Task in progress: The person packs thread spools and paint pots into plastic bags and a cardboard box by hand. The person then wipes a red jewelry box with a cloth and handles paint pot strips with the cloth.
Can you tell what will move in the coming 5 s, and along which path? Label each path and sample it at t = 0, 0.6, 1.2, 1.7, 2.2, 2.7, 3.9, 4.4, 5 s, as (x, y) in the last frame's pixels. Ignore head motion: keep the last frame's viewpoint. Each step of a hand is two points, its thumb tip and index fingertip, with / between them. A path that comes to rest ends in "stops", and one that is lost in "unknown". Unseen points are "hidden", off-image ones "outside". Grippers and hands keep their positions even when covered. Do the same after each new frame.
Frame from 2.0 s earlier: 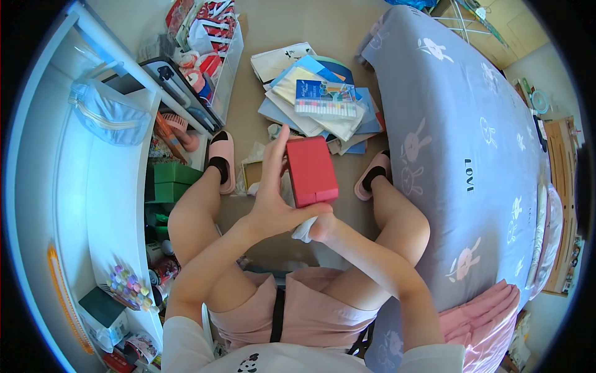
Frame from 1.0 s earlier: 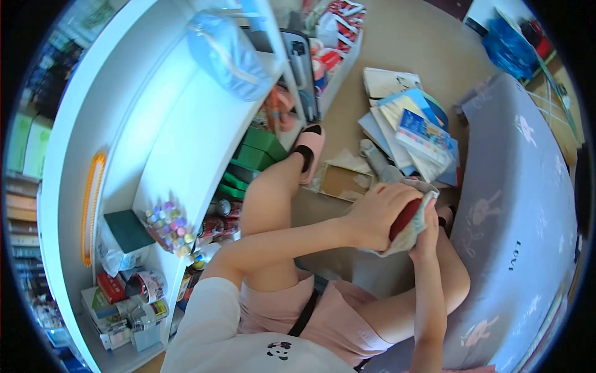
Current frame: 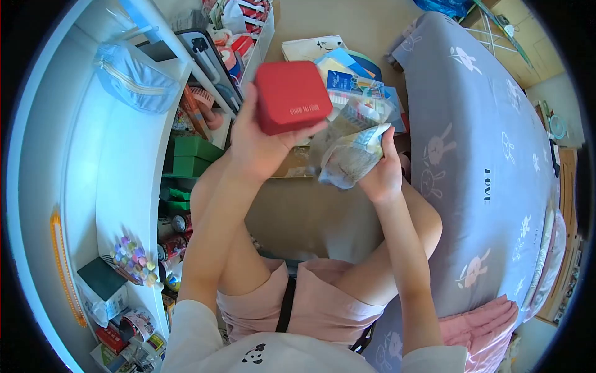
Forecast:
red jewelry box: (292, 96) (272, 113) (291, 160) (268, 86) (288, 172) (317, 61) (354, 86) stops
patterned wiping cloth: (352, 149) (343, 164) (404, 161) (387, 164) (399, 158) (400, 160) (387, 159) (348, 167) (343, 169)
shallow gold cardboard tray: (294, 163) (294, 163) (292, 155) (268, 102) (272, 97) stops
clear plastic bag: (284, 136) (284, 136) (284, 136) (284, 136) (285, 142) (340, 41) (334, 75) stops
left hand: (249, 85)/(291, 76) (284, 110)/(283, 113) (293, 158)/(285, 158) (271, 83)/(264, 84) (285, 171)/(283, 156) (311, 70)/(315, 50) (335, 80)/(326, 74) (156, 277)/(140, 272) (131, 307)/(122, 307)
right hand: (393, 130)/(362, 119) (380, 149)/(353, 156) (434, 155)/(413, 145) (427, 151)/(407, 143) (433, 152)/(413, 144) (438, 149)/(414, 144) (427, 144)/(406, 132) (398, 134)/(375, 130) (388, 132)/(368, 130)

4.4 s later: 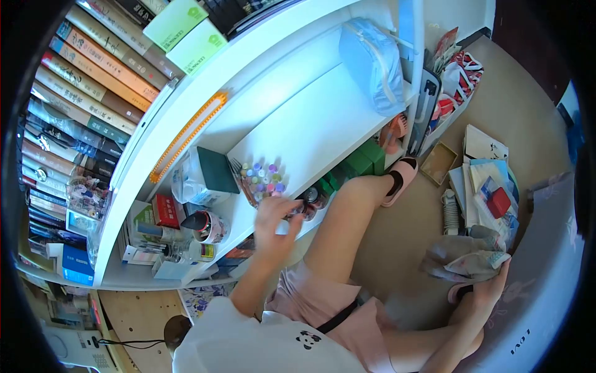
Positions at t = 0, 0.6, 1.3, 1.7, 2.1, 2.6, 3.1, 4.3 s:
patterned wiping cloth: (466, 257) (462, 256) (470, 254) (496, 265) (494, 263) (481, 251) (497, 255) (477, 253)
paint pot strip, white, orange and purples: hidden (235, 208) (330, 267) (458, 273) (461, 264) (453, 252) (460, 254) (464, 250)
left hand: (303, 219)/(299, 205) (238, 215)/(231, 208) (331, 199)/(368, 197) (489, 236)/(493, 255) (492, 238)/(489, 252) (484, 232)/(478, 243) (492, 228)/(489, 244) (481, 228)/(486, 235)
right hand: (507, 258)/(498, 245) (503, 252)/(494, 242) (507, 261)/(502, 242) (514, 280)/(511, 252) (485, 273)/(496, 249) (481, 248)/(483, 239) (504, 251)/(499, 242) (474, 245)/(478, 239)

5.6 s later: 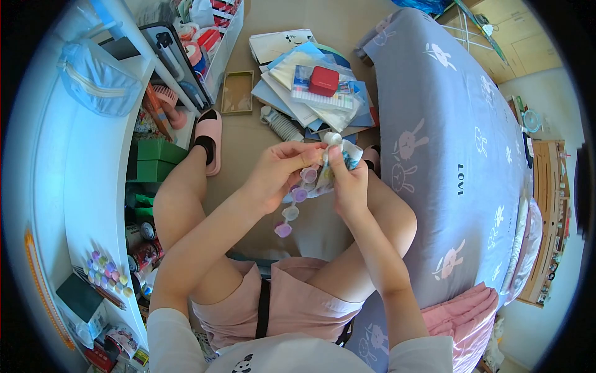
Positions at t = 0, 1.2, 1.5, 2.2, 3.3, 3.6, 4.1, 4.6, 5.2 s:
patterned wiping cloth: (343, 160) (330, 163) (336, 152) (327, 160) (329, 146) (331, 151) (335, 154) (332, 152) (335, 143)
paint pot strip, white, orange and purples: (304, 185) (293, 154) (288, 155) (292, 157) (295, 149) (314, 161) (313, 165) (314, 164) (326, 154)
left hand: (314, 149)/(321, 150) (297, 133)/(305, 127) (291, 135)/(295, 125) (303, 139)/(299, 124) (292, 132)/(307, 124) (308, 147)/(319, 140) (313, 151)/(319, 145) (310, 147)/(317, 144) (314, 150)/(321, 156)
right hand: (333, 150)/(325, 146) (314, 158)/(327, 153) (329, 151)/(340, 145) (320, 155)/(329, 145) (329, 154)/(329, 132) (321, 154)/(327, 137) (330, 147)/(323, 138) (319, 157)/(312, 138) (337, 137)/(321, 139)

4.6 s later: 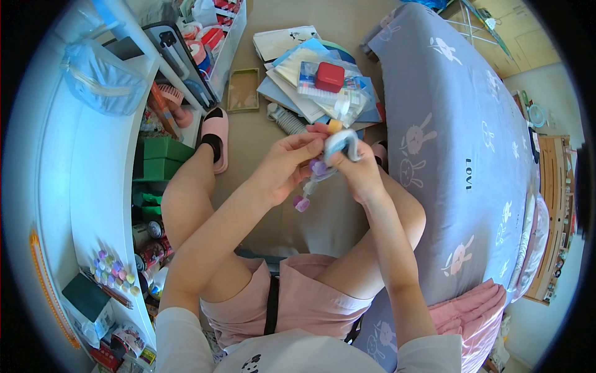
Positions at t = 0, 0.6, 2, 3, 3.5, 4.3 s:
patterned wiping cloth: (341, 146) (344, 137) (332, 148) (325, 150) (327, 150) (335, 150)
paint pot strip, white, orange and purples: (322, 159) (334, 148) (324, 134) (315, 119) (311, 121) (314, 111)
left hand: (318, 141)/(325, 139) (322, 145)/(330, 150) (316, 145)/(323, 136) (307, 132)/(313, 121) (305, 134)/(311, 124) (306, 130)/(316, 130)
right hand: (328, 152)/(320, 133) (345, 131)/(329, 134) (329, 145)/(322, 137) (321, 148)/(318, 144) (322, 146)/(323, 148) (340, 131)/(332, 128)

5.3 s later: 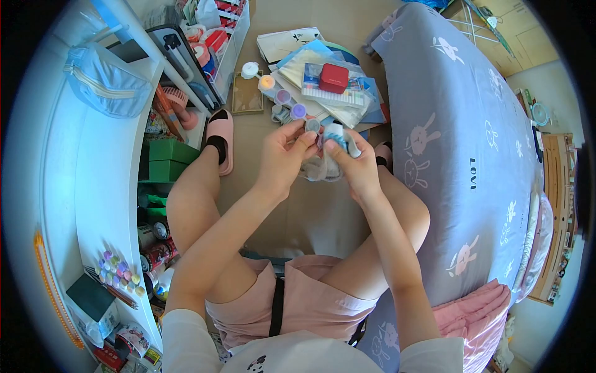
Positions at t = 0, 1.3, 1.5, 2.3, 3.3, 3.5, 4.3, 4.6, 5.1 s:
patterned wiping cloth: (332, 149) (334, 160) (337, 162) (335, 165) (347, 161) (349, 158) (404, 147) (351, 159) (318, 174)
paint pot strip, white, orange and purples: (291, 104) (293, 101) (285, 110) (266, 118) (266, 117) (267, 119) (274, 135) stops
left hand: (313, 136)/(316, 122) (317, 136)/(312, 122) (322, 139)/(314, 120) (314, 129)/(303, 118) (314, 133)/(303, 118) (305, 132)/(295, 120) (277, 139)/(275, 140) (306, 139)/(307, 137) (151, 302)/(136, 303)
right hand: (328, 139)/(329, 138) (335, 150)/(331, 136) (343, 147)/(332, 128) (343, 144)/(332, 134) (357, 144)/(353, 139) (366, 133)/(361, 129) (421, 137)/(416, 134) (381, 137)/(375, 130) (336, 139)/(331, 125)

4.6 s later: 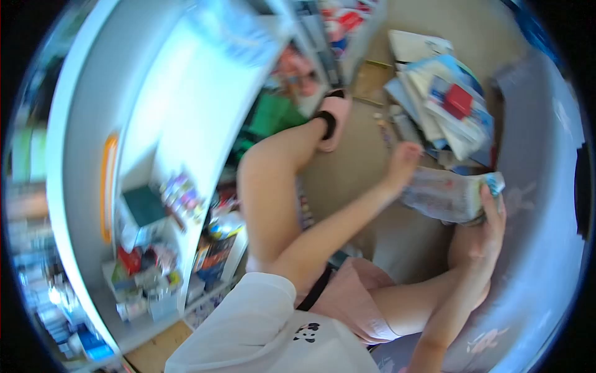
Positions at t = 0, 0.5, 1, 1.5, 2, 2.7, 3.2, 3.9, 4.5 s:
patterned wiping cloth: (452, 194) (417, 194) (400, 189) (409, 197) (387, 206) (397, 229) (399, 215) (434, 186) (439, 189)
paint pot strip, yellows and pinks: hidden hidden hidden (180, 222) (194, 230) (366, 249) (360, 240) (396, 205) (384, 195)
left hand: (417, 152)/(419, 151) (203, 237)/(189, 231) (168, 226)/(163, 225) (193, 229)/(209, 233) (226, 263)/(236, 252) (344, 284)/(353, 279) (359, 214)/(380, 230) (416, 175)/(411, 201) (401, 156)/(405, 188)
right hand: (487, 187)/(483, 176) (448, 169)/(447, 152) (433, 163)/(430, 153) (432, 169)/(431, 155) (419, 195)/(421, 176) (395, 222)/(386, 193) (401, 204)/(386, 194) (433, 178)/(429, 168) (449, 169)/(444, 166)

